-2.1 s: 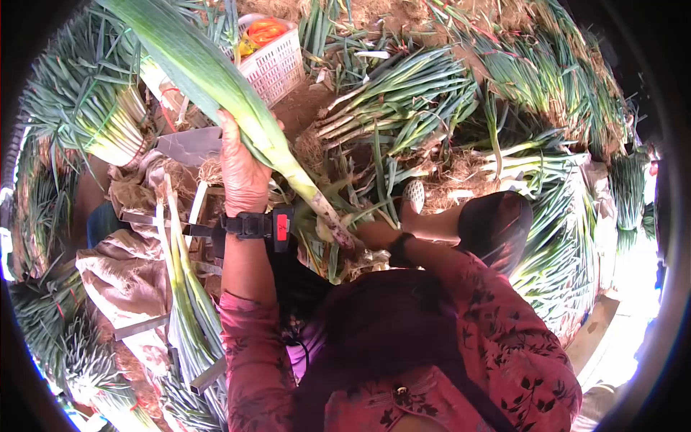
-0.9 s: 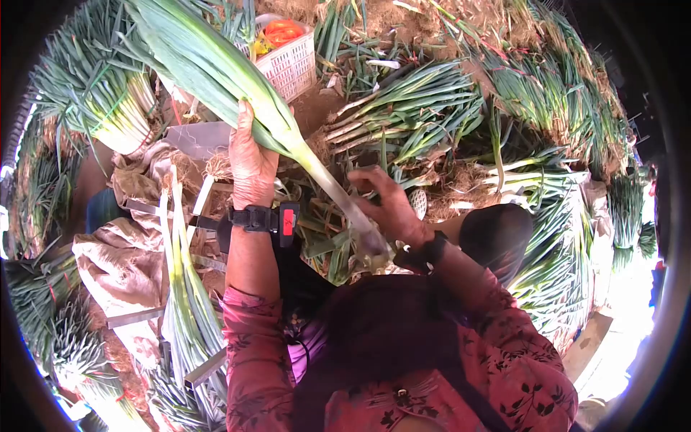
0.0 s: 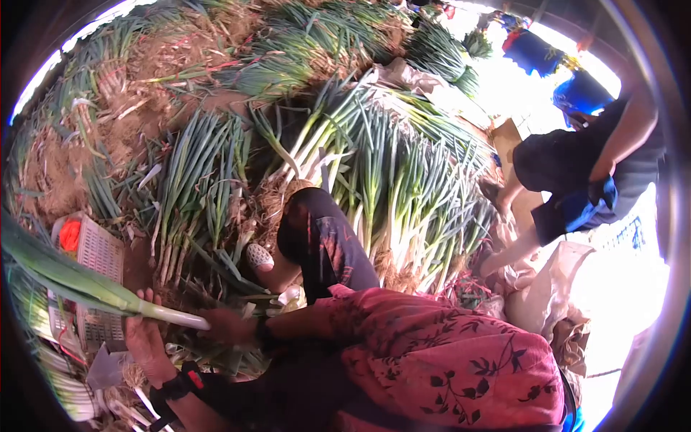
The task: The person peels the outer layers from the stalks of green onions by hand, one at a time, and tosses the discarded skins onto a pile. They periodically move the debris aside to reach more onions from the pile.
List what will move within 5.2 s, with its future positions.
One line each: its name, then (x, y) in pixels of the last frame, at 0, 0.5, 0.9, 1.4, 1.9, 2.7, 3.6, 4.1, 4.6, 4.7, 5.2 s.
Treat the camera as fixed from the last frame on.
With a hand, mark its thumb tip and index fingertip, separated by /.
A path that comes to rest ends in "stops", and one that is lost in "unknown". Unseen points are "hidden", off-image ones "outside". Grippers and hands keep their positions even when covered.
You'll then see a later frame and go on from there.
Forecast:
large green onion: (113, 299) (112, 269) (82, 304) (95, 317) (98, 324) (84, 359) (91, 350) (88, 370) (79, 358) (79, 347) (80, 332)
left hand: (138, 316)/(133, 291) (127, 295)/(131, 271) (172, 306)/(182, 285) (109, 323)/(106, 302) (83, 321)/(94, 297) (76, 364)/(76, 343) (73, 356)/(80, 340) (72, 388)/(65, 362) (82, 347)/(75, 341) (84, 338)/(79, 332) (85, 320)/(81, 316)
right hand: (201, 333)/(195, 317) (215, 348)/(215, 347) (198, 380)/(191, 374) (188, 352)/(180, 335) (190, 365)/(182, 354) (163, 316)/(161, 330) (313, 321)/(289, 306) (175, 323)/(155, 312) (191, 345)/(186, 343) (188, 349)/(182, 347) (191, 341)/(187, 330)

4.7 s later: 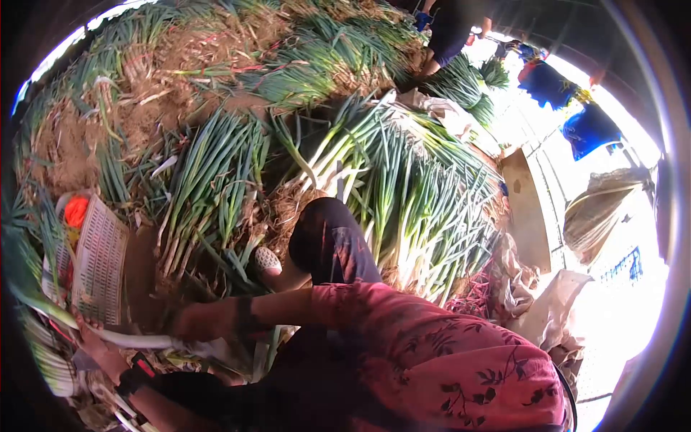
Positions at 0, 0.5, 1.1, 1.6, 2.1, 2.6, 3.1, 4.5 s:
large green onion: (73, 322) (77, 307) (77, 309) (85, 316) (86, 315) (70, 349) (74, 363) (68, 370)
left hand: (79, 314)/(75, 307) (84, 296)/(80, 291) (82, 300)/(78, 292) (85, 309)/(84, 295) (82, 280)/(85, 282) (57, 336)/(59, 332) (59, 347)/(64, 349) (64, 363)/(59, 347)
right hand: (192, 340)/(185, 337) (195, 332)/(192, 321) (195, 338)/(185, 329) (193, 361)/(188, 353) (272, 368)/(273, 369) (178, 309)/(168, 303) (164, 325)/(157, 317) (139, 348)/(124, 326)

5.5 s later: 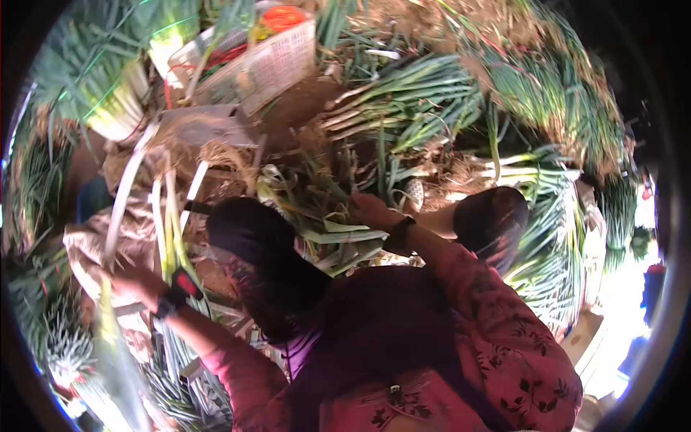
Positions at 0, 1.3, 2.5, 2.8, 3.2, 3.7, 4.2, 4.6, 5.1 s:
thick leafy green onion: hidden (379, 102) (374, 41) (350, 34) (320, 40) (281, 77) (268, 103) (284, 97) (272, 93)
left hand: (107, 260)/(102, 254) (266, 96)/(275, 104) (379, 79)/(368, 52) (341, 97)/(340, 94) (303, 58)/(313, 58) (277, 63)/(288, 56) (246, 73)/(274, 68) (279, 78)/(283, 62) (265, 74)/(266, 64)
right hand: (348, 211)/(351, 204) (347, 137)/(340, 130) (394, 192)/(384, 168) (370, 175)/(370, 170) (361, 186)/(362, 180) (316, 118)/(308, 106) (338, 213)/(341, 206) (318, 154)/(321, 132) (316, 181)/(312, 169)

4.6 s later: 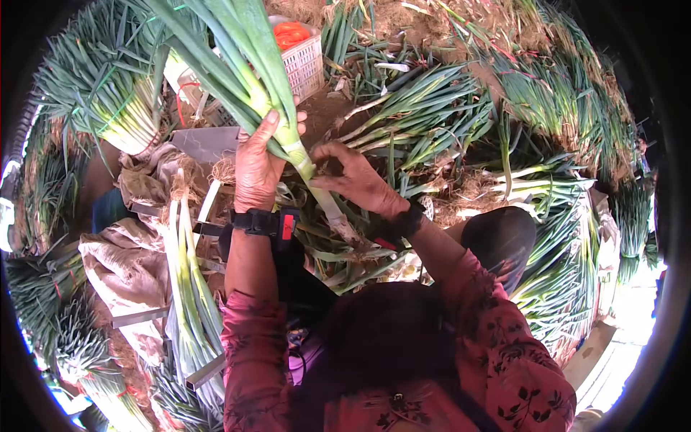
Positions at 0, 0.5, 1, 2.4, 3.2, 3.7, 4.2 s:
thick leafy green onion: (281, 127) (270, 123) (261, 122) (268, 84) (290, 78) (272, 76) (222, 105)
left hand: (272, 111)/(278, 92) (261, 106)/(263, 93) (249, 105)/(258, 94) (343, 194)/(349, 175) (315, 140)/(301, 129) (246, 134)/(258, 118) (210, 105)/(228, 90)
right hand: (316, 182)/(320, 159) (315, 207)/(311, 197) (341, 220)/(328, 206) (319, 216)/(317, 208) (321, 209)/(329, 192) (337, 208)/(324, 201) (305, 193)/(299, 182)

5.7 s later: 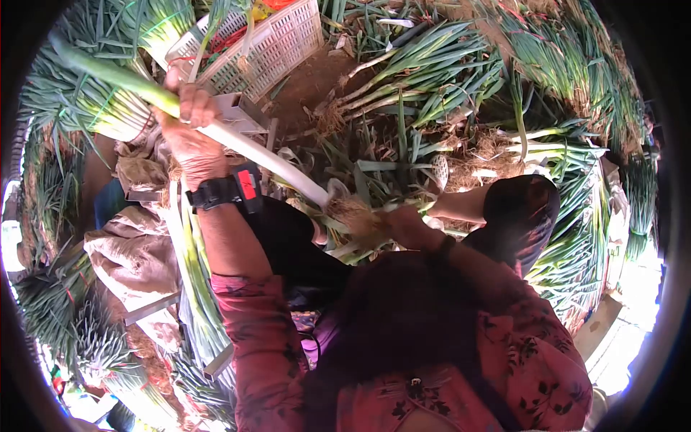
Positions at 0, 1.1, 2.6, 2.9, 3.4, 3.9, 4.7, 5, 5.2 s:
thick leafy green onion: (178, 108) (119, 276) hidden hidden hidden hidden hidden hidden hidden
slender green onion: hidden hidden (407, 65) (413, 136) (285, 45) (275, 29) (317, 67) (330, 77) (338, 81)
left hand: (153, 98)/(178, 71) (111, 257)/(111, 252) (296, 84)/(304, 82) (368, 111)/(382, 110) (275, 40)/(279, 26) (292, 53)/(249, 60) (340, 76)/(308, 65) (341, 93)/(320, 80) (361, 110)/(340, 77)
right hand: (376, 232)/(376, 220) (413, 206)/(415, 205) (369, 112)/(359, 102) (375, 249)/(366, 239) (378, 191)/(352, 154) (348, 226)/(349, 224) (358, 181)/(354, 174) (356, 178)/(353, 168) (372, 187)/(366, 188)

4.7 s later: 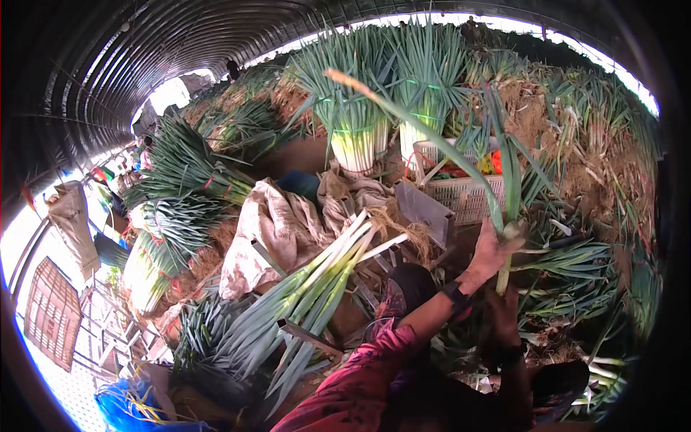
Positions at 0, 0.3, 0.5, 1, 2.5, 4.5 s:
slender green onion: (510, 227) (509, 237) (512, 240) (511, 255) (523, 217) (492, 215)
left hand: (516, 236)/(508, 223) (509, 247)/(505, 235) (512, 262)/(513, 239) (517, 326)/(528, 312) (512, 230)/(529, 230) (489, 203)/(503, 203)
right hand: (491, 292)/(490, 289) (484, 299)/(486, 294) (493, 300)/(490, 301) (497, 291)/(503, 284) (503, 324)/(492, 330) (483, 267)/(475, 265)

